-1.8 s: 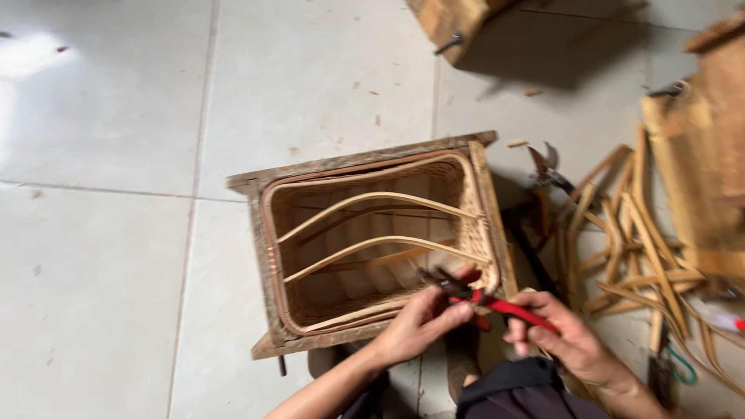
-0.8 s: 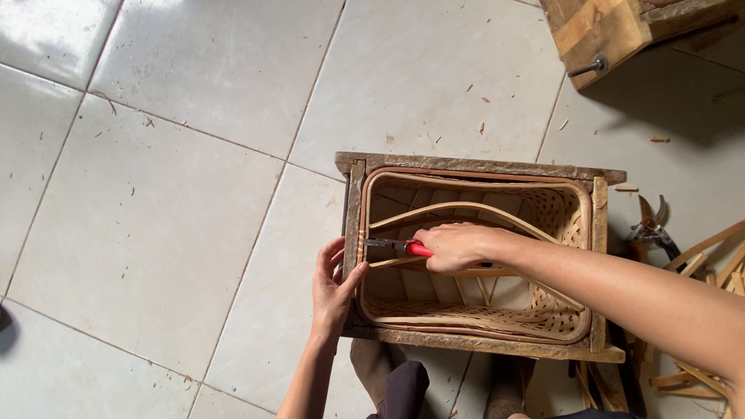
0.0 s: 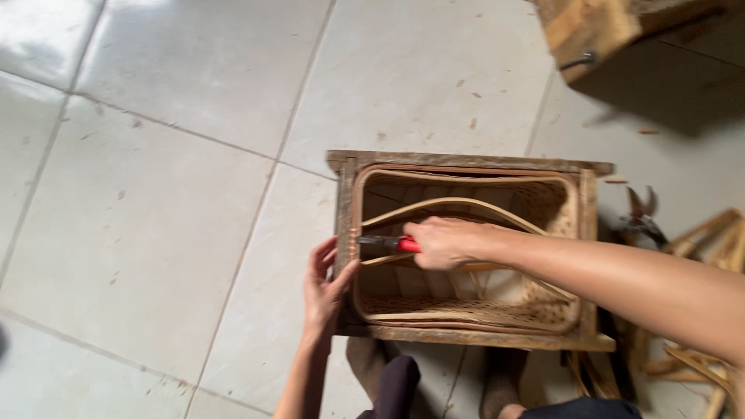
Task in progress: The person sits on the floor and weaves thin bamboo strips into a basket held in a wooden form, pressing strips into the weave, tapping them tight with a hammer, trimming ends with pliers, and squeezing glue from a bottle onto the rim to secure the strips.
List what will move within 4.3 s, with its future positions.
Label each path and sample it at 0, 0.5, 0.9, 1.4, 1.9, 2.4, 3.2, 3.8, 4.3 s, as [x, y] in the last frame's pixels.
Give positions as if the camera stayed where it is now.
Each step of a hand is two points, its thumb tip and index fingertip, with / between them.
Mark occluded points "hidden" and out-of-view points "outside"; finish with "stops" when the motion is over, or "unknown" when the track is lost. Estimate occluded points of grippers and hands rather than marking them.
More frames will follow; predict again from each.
red-handled pliers: [399, 243] [585, 387] [531, 392] [501, 377] [503, 373] [509, 374] [512, 374] [522, 380] outside
left hand: [355, 264]/[337, 241] [437, 279]/[466, 265] [556, 323]/[584, 328] [539, 318]/[563, 319] [540, 309]/[550, 311] [534, 312]/[550, 314] [534, 309]/[548, 309] [535, 306]/[556, 308] [475, 364]/[488, 319]
right hand: [426, 257]/[418, 245] [568, 388]/[541, 374] [530, 386]/[494, 364] [503, 371]/[474, 357] [512, 360]/[485, 353] [512, 364]/[488, 352] [514, 366]/[494, 355] [524, 370]/[500, 359] outside

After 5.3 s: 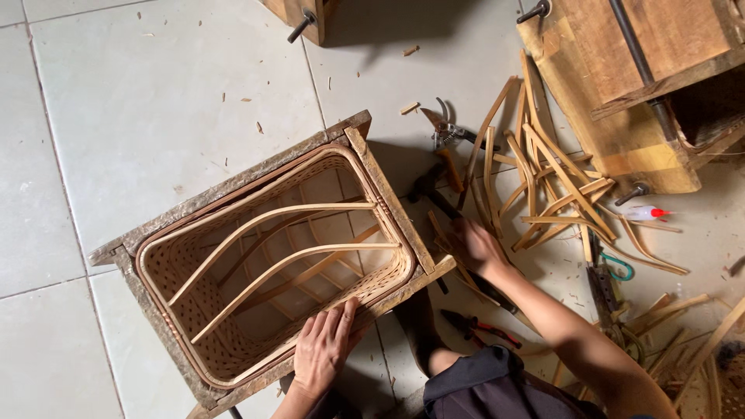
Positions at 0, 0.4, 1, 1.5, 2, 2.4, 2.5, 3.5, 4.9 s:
thin bamboo strip: hidden hidden [350, 223] [356, 219] [354, 219] [355, 221] [356, 222] [336, 209] [336, 209]
bamboo strip: hidden hidden hidden hidden hidden hidden hidden [488, 181] [400, 292]
left hand: [360, 331]/[352, 294] [363, 323]/[351, 290] [366, 326]/[354, 297] [324, 285]/[327, 259] [286, 183]/[283, 179] [280, 179]/[268, 162] [280, 177]/[265, 159] [303, 358]/[288, 329] [320, 323]/[311, 300]
right hand: [460, 233]/[455, 220] [442, 181]/[445, 184] [324, 150]/[319, 159] [314, 171]/[318, 179] [311, 174]/[316, 183] [317, 176]/[314, 169] [320, 178]/[313, 163] [485, 145]/[497, 140] [343, 315]/[346, 309]

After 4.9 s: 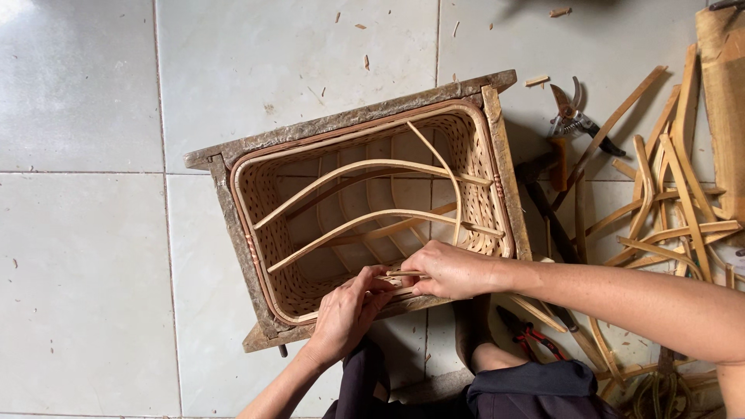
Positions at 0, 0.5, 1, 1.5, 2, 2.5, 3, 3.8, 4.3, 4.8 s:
bamboo strip: [477, 287] [483, 281] [469, 263] [418, 206] [421, 210] [417, 210] [413, 211] stops
left hand: [388, 295]/[383, 269] [390, 295]/[393, 285] [400, 315]/[396, 287] [399, 318]/[394, 290] [389, 303]/[390, 283] [348, 138]/[351, 129] [349, 138]/[351, 129] [305, 161]/[316, 154] [288, 141]/[292, 129] [293, 139]/[294, 131]
right hand: [413, 294]/[415, 288] [415, 292]/[411, 284] [387, 238]/[388, 236] [390, 137]/[385, 141] [390, 144]/[387, 151] [387, 156]/[385, 136] [392, 164]/[379, 136] [409, 159]/[406, 148] unknown

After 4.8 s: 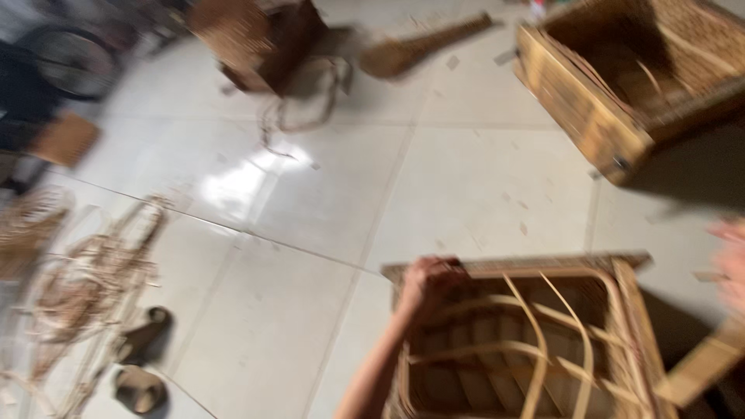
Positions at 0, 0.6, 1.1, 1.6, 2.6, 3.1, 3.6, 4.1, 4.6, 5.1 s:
bamboo strip: hidden hidden hidden hidden outside outside [502, 335] [465, 347] [475, 355] [474, 357]
left hand: [456, 278]/[459, 272] [460, 286]/[462, 278] [460, 286]/[458, 280] [460, 286]/[458, 281] [404, 299]/[402, 298] [422, 293]/[420, 288] [440, 283]/[438, 278] stops

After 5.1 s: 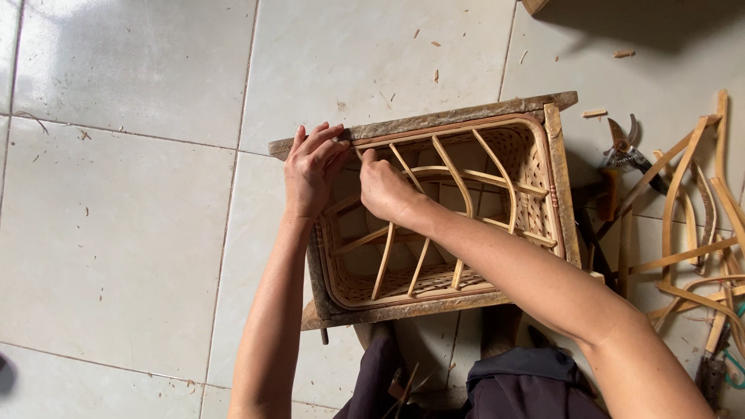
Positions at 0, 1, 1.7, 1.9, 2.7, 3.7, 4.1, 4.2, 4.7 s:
glue bottle with red cap: outside outside outside outside [578, 200] [676, 228] [655, 257] [652, 254] [660, 251]
left hand: [344, 153]/[343, 145] [334, 173]/[343, 161] [488, 184]/[502, 140] [493, 195]/[501, 152] [323, 283]/[319, 260] [317, 288]/[314, 270] [288, 272]/[258, 247] [288, 274]/[255, 247] [355, 215]/[349, 179]
right hand: [374, 178]/[371, 163] outside outside outside [546, 208]/[568, 187] [630, 239]/[652, 224] [619, 258]/[646, 248] [614, 253]/[644, 240] [574, 325]/[583, 316]

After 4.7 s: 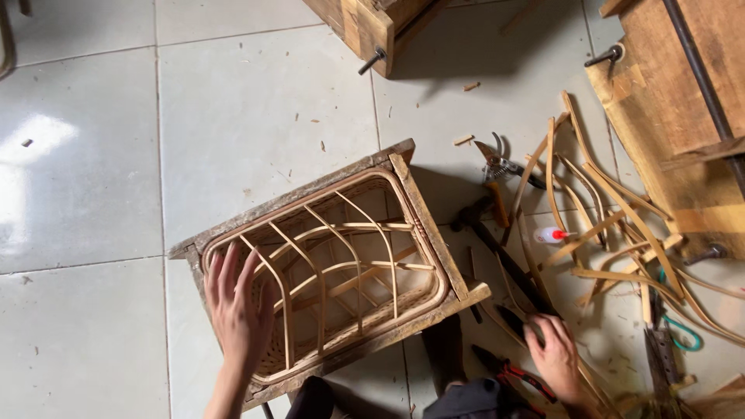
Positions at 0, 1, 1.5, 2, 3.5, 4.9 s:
red-handled pliers: [510, 372] [543, 395] [395, 260] [393, 241] [397, 238] [404, 224]
left hand: [269, 283]/[250, 253] [273, 211]/[274, 195] [387, 179]/[397, 171] [394, 184]/[395, 174] [380, 188]/[386, 180] [392, 186]/[395, 173]
right hand: [526, 326]/[530, 314] [534, 411]/[526, 389] [398, 271]/[386, 270] [393, 243]/[387, 250] [392, 237]/[385, 245] [407, 217]/[399, 230]

